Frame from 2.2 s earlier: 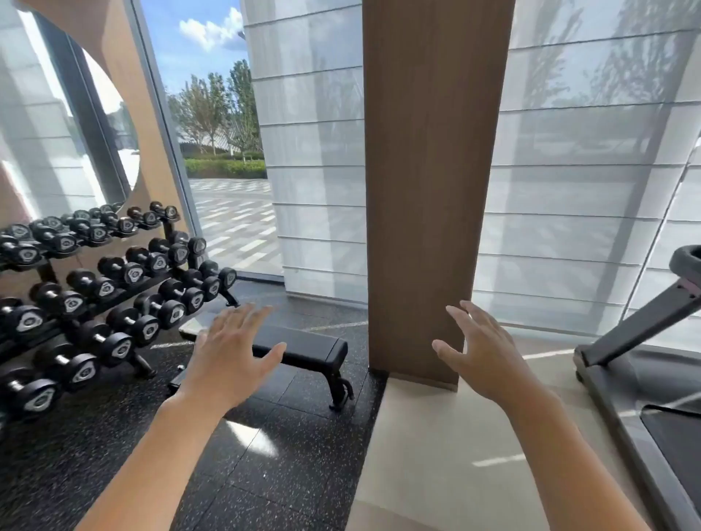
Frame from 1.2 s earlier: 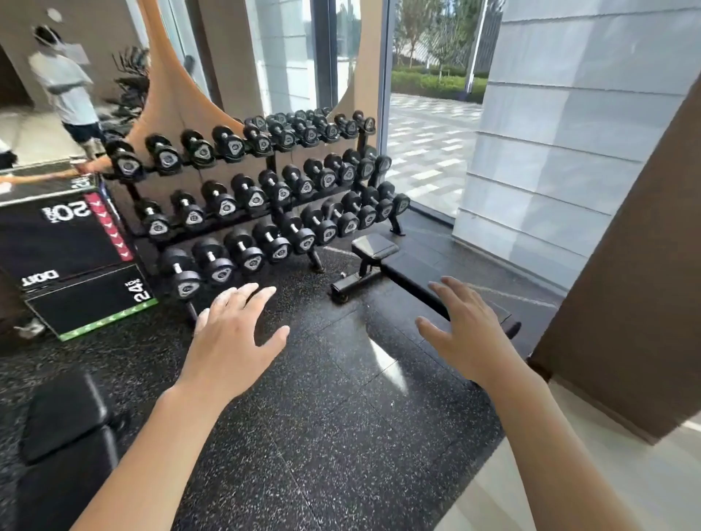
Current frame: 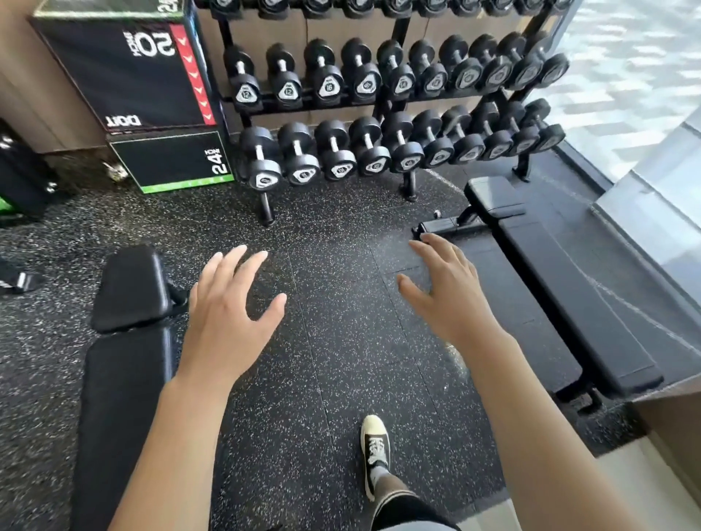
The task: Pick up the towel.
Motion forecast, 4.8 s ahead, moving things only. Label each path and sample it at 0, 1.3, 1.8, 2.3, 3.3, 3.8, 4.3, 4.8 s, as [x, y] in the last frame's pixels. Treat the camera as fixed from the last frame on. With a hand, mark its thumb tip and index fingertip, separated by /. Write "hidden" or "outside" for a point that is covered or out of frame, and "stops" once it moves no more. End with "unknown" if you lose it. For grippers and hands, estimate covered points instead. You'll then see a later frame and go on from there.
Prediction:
left hand: [279, 295]/[263, 253] [160, 127]/[139, 106] [96, 89]/[76, 71] [126, 40]/[106, 24] outside outside outside outside
right hand: [400, 274]/[412, 240] [236, 116]/[244, 97] [157, 71]/[169, 58] [176, 36]/[182, 24] outside outside outside outside

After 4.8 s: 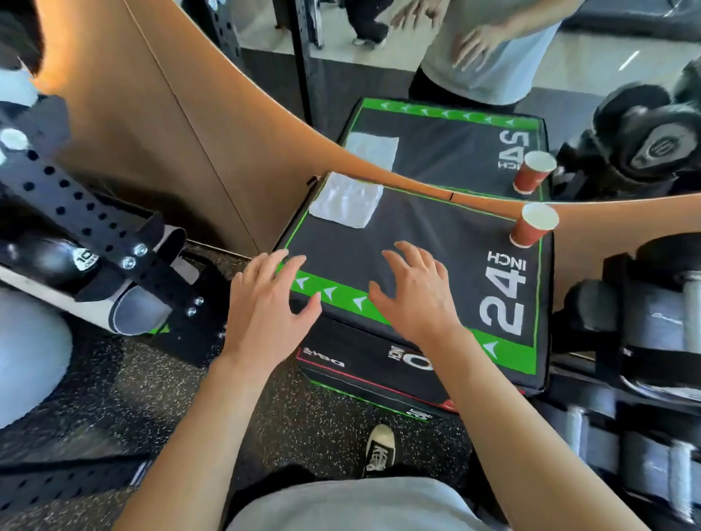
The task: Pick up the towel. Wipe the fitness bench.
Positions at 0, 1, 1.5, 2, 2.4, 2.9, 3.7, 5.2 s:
small white towel: [346, 200] [346, 200] [342, 200] [377, 249] [419, 295] [418, 301] [412, 312] [275, 275]
left hand: [314, 293]/[298, 262] [297, 202]/[299, 188] [314, 218]/[322, 203] [344, 265]/[357, 251] [393, 301]/[412, 285] [379, 301]/[391, 285] [378, 299]/[389, 287] [227, 299]/[231, 283]
right hand: [373, 284]/[388, 256] [337, 204]/[353, 193] [337, 206]/[350, 200] [370, 260]/[383, 255] [413, 314]/[428, 309] [393, 309]/[425, 284] [404, 309]/[419, 314] [266, 273]/[290, 273]

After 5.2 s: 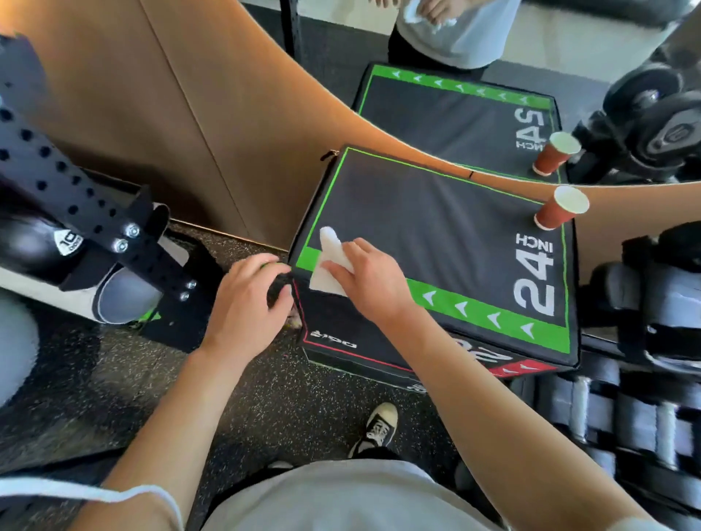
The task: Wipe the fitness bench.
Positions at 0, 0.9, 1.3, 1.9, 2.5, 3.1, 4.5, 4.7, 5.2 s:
small white towel: [332, 262] outside outside outside outside hidden hidden hidden hidden
left hand: [283, 289]/[284, 271] outside outside outside unknown
right hand: [327, 259]/[346, 260] outside outside outside unknown

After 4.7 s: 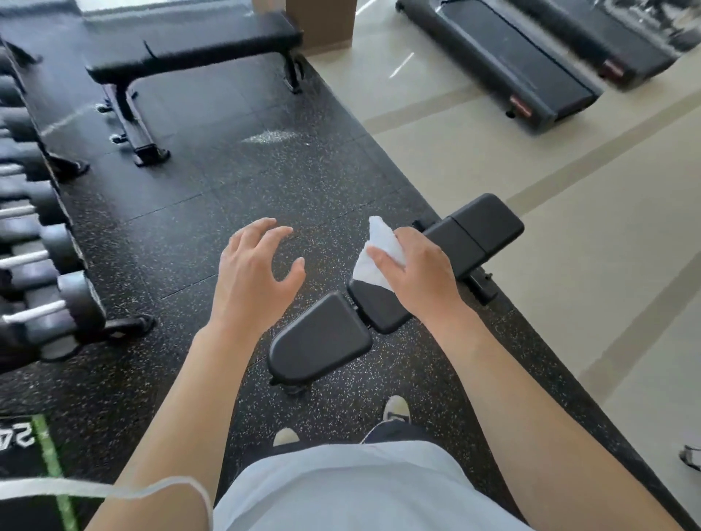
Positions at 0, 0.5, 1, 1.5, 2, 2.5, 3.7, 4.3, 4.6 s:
small white towel: [378, 254] [348, 234] [302, 308] [276, 346] [268, 365] [265, 335] [295, 315] [291, 332] [315, 316]
left hand: [299, 259]/[289, 230] [272, 289]/[247, 273] [255, 366]/[234, 353] [274, 389]/[257, 379] [273, 388]/[259, 378] [276, 378]/[266, 367] [276, 339]/[275, 333] [276, 340]/[276, 335] [285, 342]/[279, 331]
right hand: [374, 247]/[399, 256] [344, 231]/[362, 231] [297, 309]/[308, 303] [273, 350]/[275, 341] [271, 367]/[275, 363] [263, 334]/[274, 331] [296, 314]/[304, 315] [291, 331]/[297, 326] [316, 312]/[317, 311]

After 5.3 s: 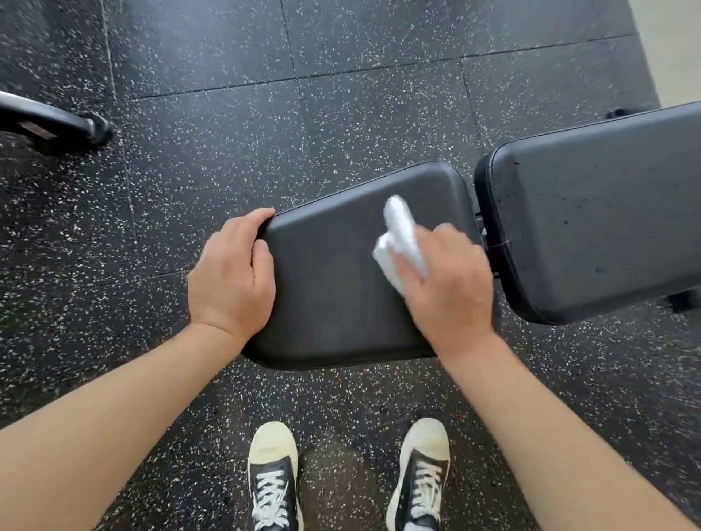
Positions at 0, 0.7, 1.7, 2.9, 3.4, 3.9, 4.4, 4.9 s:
small white towel: [399, 244] [317, 316] [306, 207] [467, 270] [429, 199] [414, 135] [436, 292] [257, 204]
left hand: [257, 242]/[266, 208] [255, 243]/[266, 211] [255, 244]/[266, 211] [344, 185]/[338, 200] [343, 186]/[340, 199] [346, 186]/[339, 202] [340, 187]/[331, 215] [227, 239]/[251, 237]
right hand: [395, 240]/[408, 230] [331, 303]/[322, 287] [304, 206]/[323, 200] [470, 260]/[477, 274] [436, 196]/[438, 192] [416, 126]/[429, 133] [449, 285]/[448, 284] [265, 214]/[284, 216]

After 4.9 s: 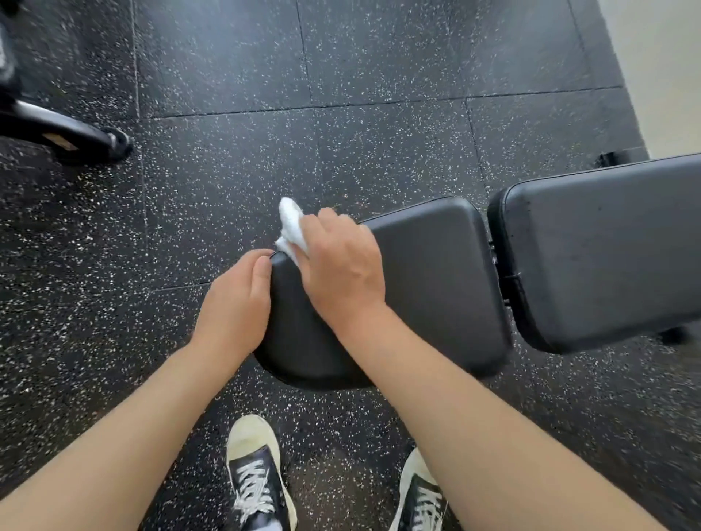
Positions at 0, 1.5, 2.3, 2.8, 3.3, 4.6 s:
small white towel: [291, 229] [413, 189] [410, 189] [317, 224] [263, 240] [425, 251]
left hand: [260, 260]/[280, 258] [265, 244]/[285, 253] [262, 246]/[282, 250] [268, 250]/[285, 248] [275, 312]/[257, 305] [329, 232]/[325, 237]
right hand: [298, 238]/[316, 241] [408, 185]/[438, 200] [401, 183]/[436, 193] [311, 218]/[341, 224] [252, 236]/[293, 241] [426, 247]/[444, 245]

